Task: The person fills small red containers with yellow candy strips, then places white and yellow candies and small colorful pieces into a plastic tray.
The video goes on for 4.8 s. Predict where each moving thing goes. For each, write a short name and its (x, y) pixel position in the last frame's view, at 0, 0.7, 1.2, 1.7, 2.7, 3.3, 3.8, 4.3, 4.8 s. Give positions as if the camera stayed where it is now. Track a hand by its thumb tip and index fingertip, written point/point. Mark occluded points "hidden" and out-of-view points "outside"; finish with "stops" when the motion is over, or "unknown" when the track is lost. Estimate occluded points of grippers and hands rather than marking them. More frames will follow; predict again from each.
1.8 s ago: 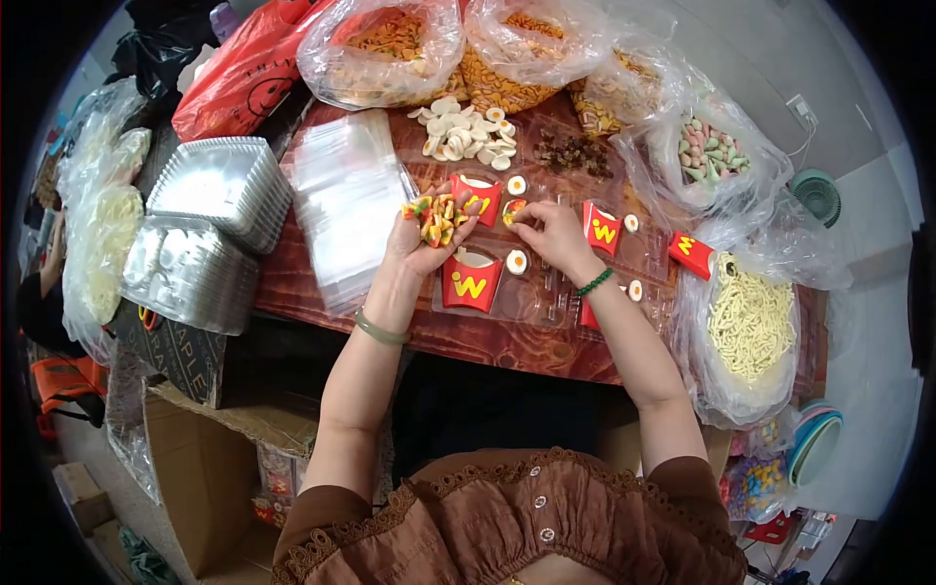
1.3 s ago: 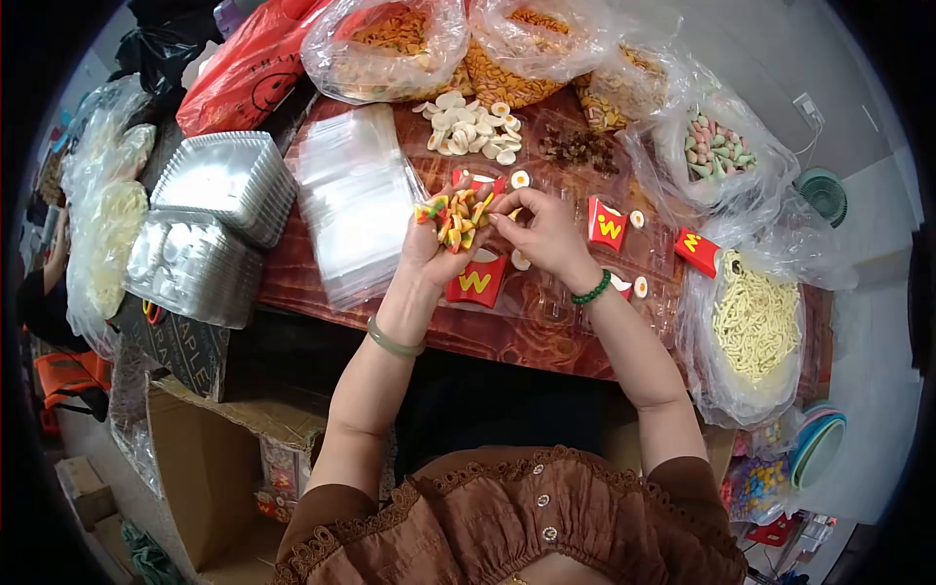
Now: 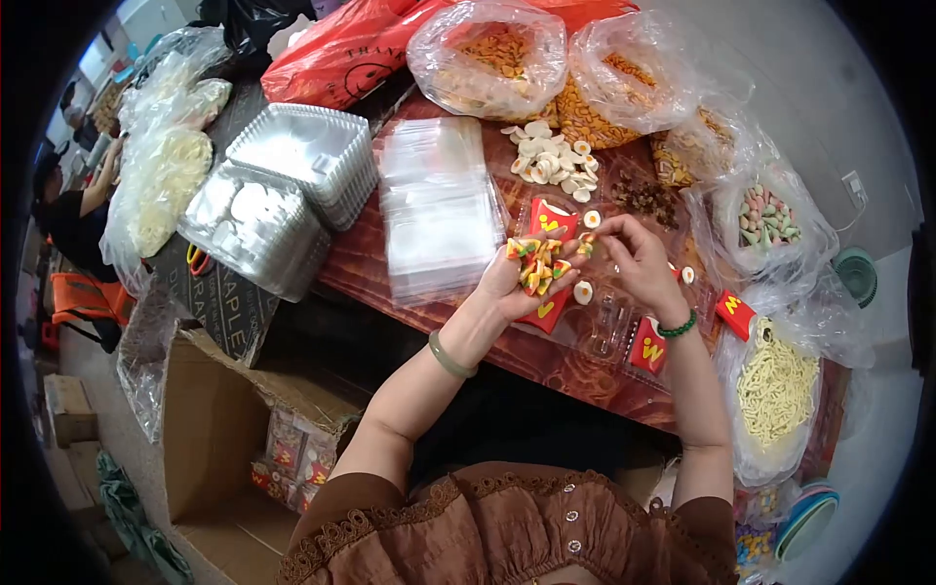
handful of pizza-slice gummies: (538, 263) (512, 250) (517, 241) (518, 242) (536, 257) (552, 265) (536, 264) (527, 260) (525, 260)
left hand: (536, 230)/(558, 233) (511, 216)/(532, 214) (509, 212)/(529, 209) (512, 211)/(531, 208) (536, 227)/(558, 224) (553, 233)/(580, 235) (540, 231)/(570, 236) (528, 231)/(556, 231) (526, 230)/(554, 231)
right hand: (606, 238)/(598, 235) (598, 259)/(606, 250) (602, 276)/(594, 265) (589, 267)/(593, 260) (600, 257)/(605, 258) (593, 253)/(593, 243) (613, 248)/(609, 238) (603, 252)/(600, 241) (608, 247)/(609, 236)

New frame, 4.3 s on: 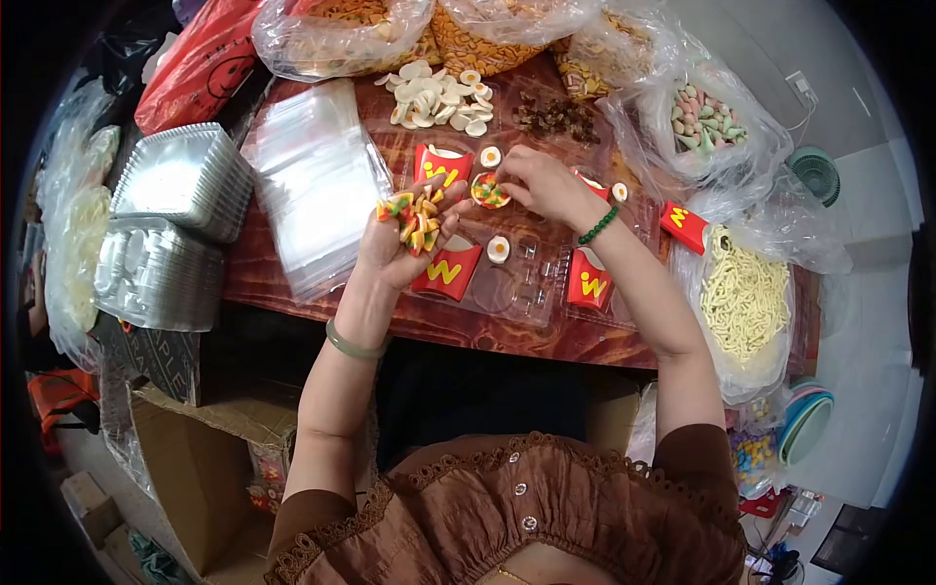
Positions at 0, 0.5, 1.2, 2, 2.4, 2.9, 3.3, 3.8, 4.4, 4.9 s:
handful of pizza-slice gummies: (415, 218) (412, 219) (451, 219) (455, 332) (472, 317) (483, 340) (474, 334) (463, 326) (461, 327) (452, 338)
pizza-slice gummy: hidden hidden hidden hidden hidden (492, 354) (498, 334) (502, 271) (479, 293) (479, 293)
left hand: (408, 186)/(442, 178) (405, 185)/(439, 178) (453, 184)/(486, 182) (456, 295)/(490, 286) (473, 282)/(501, 272) (481, 290)/(508, 287) (470, 289)/(496, 287) (455, 290)/(477, 278) (452, 287)/(476, 275) (443, 300)/(473, 291)
right hand: (509, 187)/(502, 175) (510, 181)/(510, 167) (510, 178)/(512, 178) (517, 184)/(515, 171) (546, 315)/(542, 284) (495, 333)/(487, 318) (497, 307)/(491, 290) (500, 261)/(508, 250) (494, 302)/(491, 289) (491, 281)/(488, 272)

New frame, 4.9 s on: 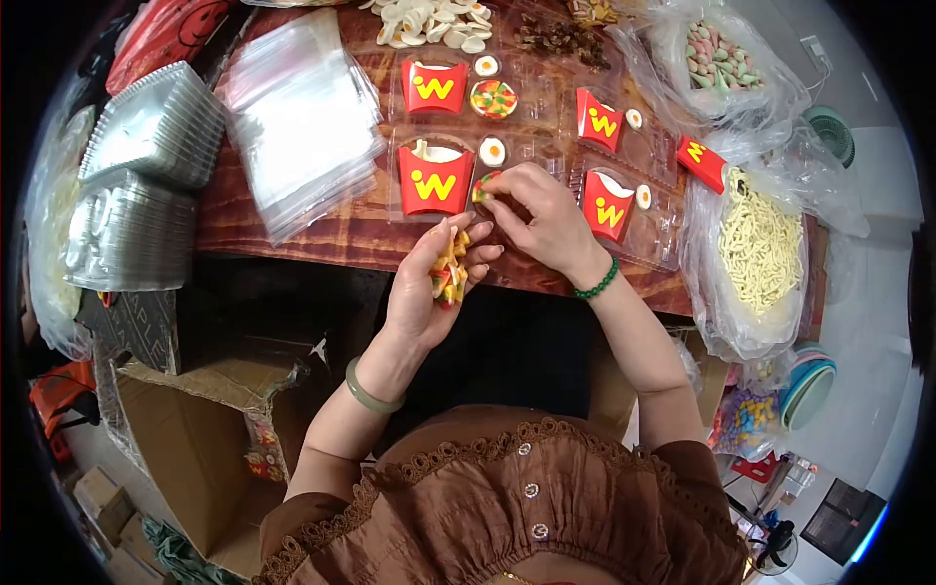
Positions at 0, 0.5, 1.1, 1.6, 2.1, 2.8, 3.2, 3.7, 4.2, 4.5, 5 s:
handful of pizza-slice gummies: (449, 269) (452, 265) (459, 274) (435, 278) (434, 275) (439, 285) (438, 277) (439, 274) (441, 275) (452, 282) (442, 275)
pizza-slice gummy: hidden hidden hidden hidden hidden (484, 231) (500, 209) (479, 207) stops
left hand: (438, 224)/(474, 214) (437, 213)/(483, 200) (444, 230)/(480, 214) (418, 229)/(453, 214) (417, 230)/(451, 216) (429, 233)/(468, 224) (429, 230)/(463, 217) (427, 228)/(461, 216) (428, 228)/(462, 215) (438, 227)/(475, 214) (430, 218)/(466, 212)
right hand: (495, 201)/(491, 190) (501, 213)/(493, 207) (494, 239)/(489, 228) (504, 222)/(504, 210) (487, 224)/(491, 216) (496, 231)/(491, 226) (505, 210)/(506, 197) (501, 212)/(498, 197) (488, 211)/(487, 200) (482, 251)/(483, 234) (506, 212)/(503, 199)

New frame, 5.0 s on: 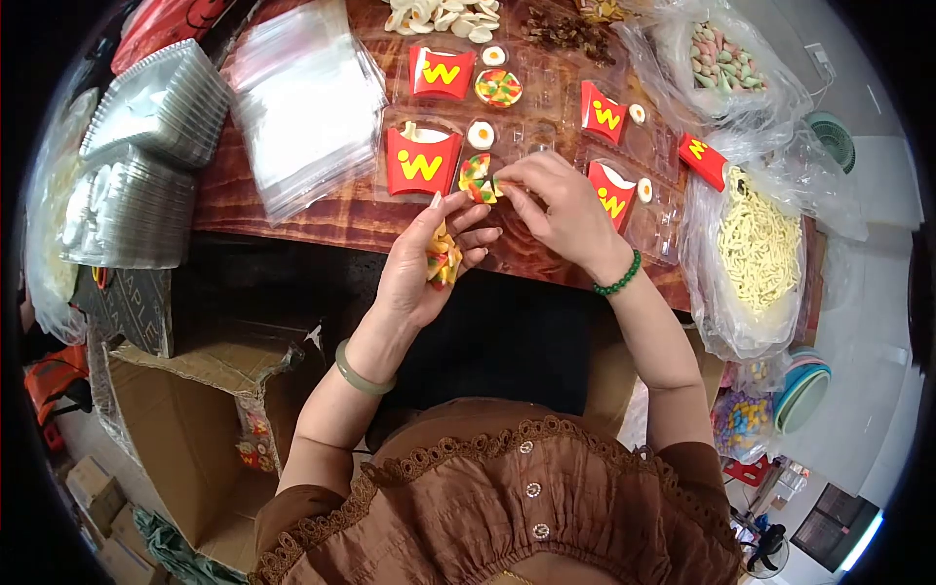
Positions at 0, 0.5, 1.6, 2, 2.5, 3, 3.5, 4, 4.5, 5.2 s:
handful of pizza-slice gummies: (443, 257) (435, 252) (480, 276) (453, 253) (453, 253) (451, 250) (549, 217) (588, 167) (572, 129) (590, 143)
pizza-slice gummy: hidden hidden (522, 231) (494, 190) (493, 189) (491, 190) hidden hidden hidden hidden
pizza-slice gummy: hidden hidden hidden hidden hidden hidden (588, 176) (663, 141) (640, 132) hidden
left hand: (433, 199)/(468, 195) (417, 195)/(468, 194) (497, 223)/(523, 226) (455, 197)/(482, 193) (454, 199)/(482, 192) (442, 188)/(485, 195) (563, 164)/(592, 179) (607, 131)/(618, 144) (589, 98)/(599, 109) (606, 108)/(627, 125)
right hand: (509, 196)/(506, 183) (568, 219)/(567, 215) (545, 242)/(537, 230) (508, 177)/(501, 167) (508, 176)/(503, 163) (505, 184)/(493, 162) (601, 183)/(590, 180) (672, 141)/(667, 137) (648, 136)/(650, 135) (643, 122)/(641, 117)

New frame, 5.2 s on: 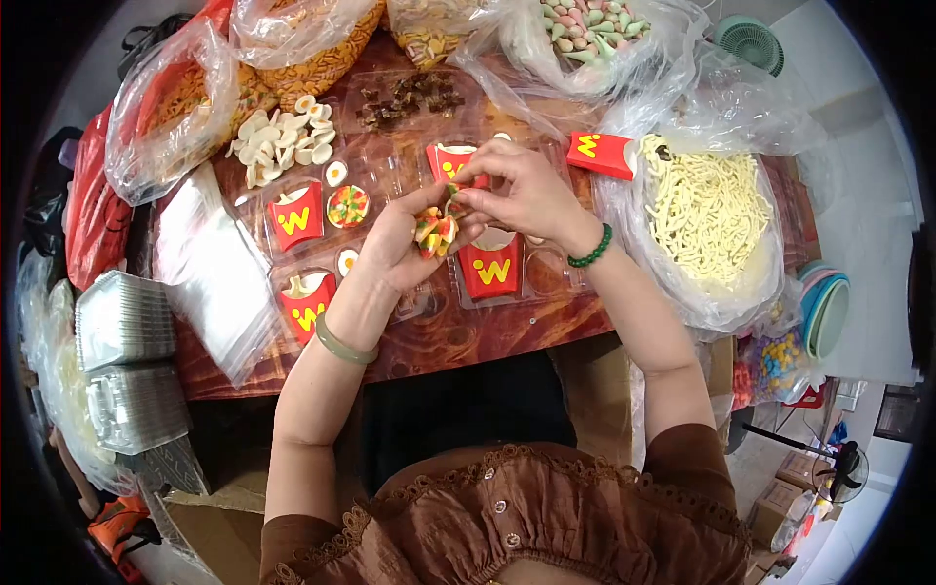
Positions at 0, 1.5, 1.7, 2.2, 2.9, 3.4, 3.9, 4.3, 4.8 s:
handful of pizza-slice gummies: (434, 231) (439, 233) (440, 246) (425, 221) (427, 215) (446, 243) (434, 233) (435, 230) (460, 244)
pizza-slice gummy: hidden hidden hidden hidden hidden (476, 190) (521, 176) (514, 191) hidden
pizza-slice gummy: hidden hidden hidden hidden hidden hidden (455, 189) (459, 185) (497, 198)
left hand: (435, 185)/(467, 188) (434, 188)/(462, 187) (448, 196)/(471, 200) (424, 178)/(443, 177) (421, 178)/(445, 176) (452, 190)/(474, 187) (442, 192)/(456, 191) (442, 187)/(460, 185) (482, 197)/(497, 192)
right hand: (471, 184)/(471, 176) (461, 219)/(461, 211) (477, 203)/(478, 195) (520, 176)/(510, 164) (511, 191)/(510, 183) (488, 200)/(488, 195) (525, 181)/(528, 175) (523, 195)/(529, 190) (514, 200)/(512, 195)

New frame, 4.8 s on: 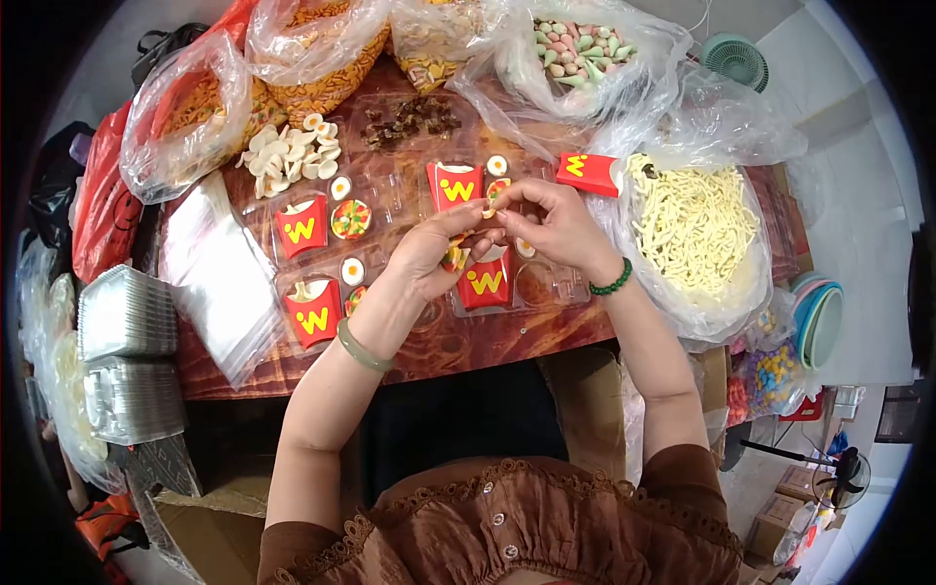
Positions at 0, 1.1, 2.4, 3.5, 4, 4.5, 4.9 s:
handful of pizza-slice gummies: (455, 254) (444, 232) (436, 227) (442, 242) (480, 326) (483, 349) (480, 348)
pizza-slice gummy: (488, 212) (495, 204) (514, 194) hidden hidden hidden hidden
pizza-slice gummy: hidden hidden (452, 221) (459, 235) (512, 303) (526, 285) hidden
left hand: (475, 211)/(489, 206) (442, 192)/(466, 191) (434, 192)/(456, 194) (437, 203)/(463, 201) (475, 280)/(506, 273) (483, 306)/(505, 298) (473, 296)/(509, 297)
right hand: (504, 213)/(503, 208) (506, 204)/(502, 192) (525, 194)/(520, 188) (516, 205)/(514, 192) (524, 316)/(521, 300) (530, 293)/(539, 280) (525, 291)/(526, 277)

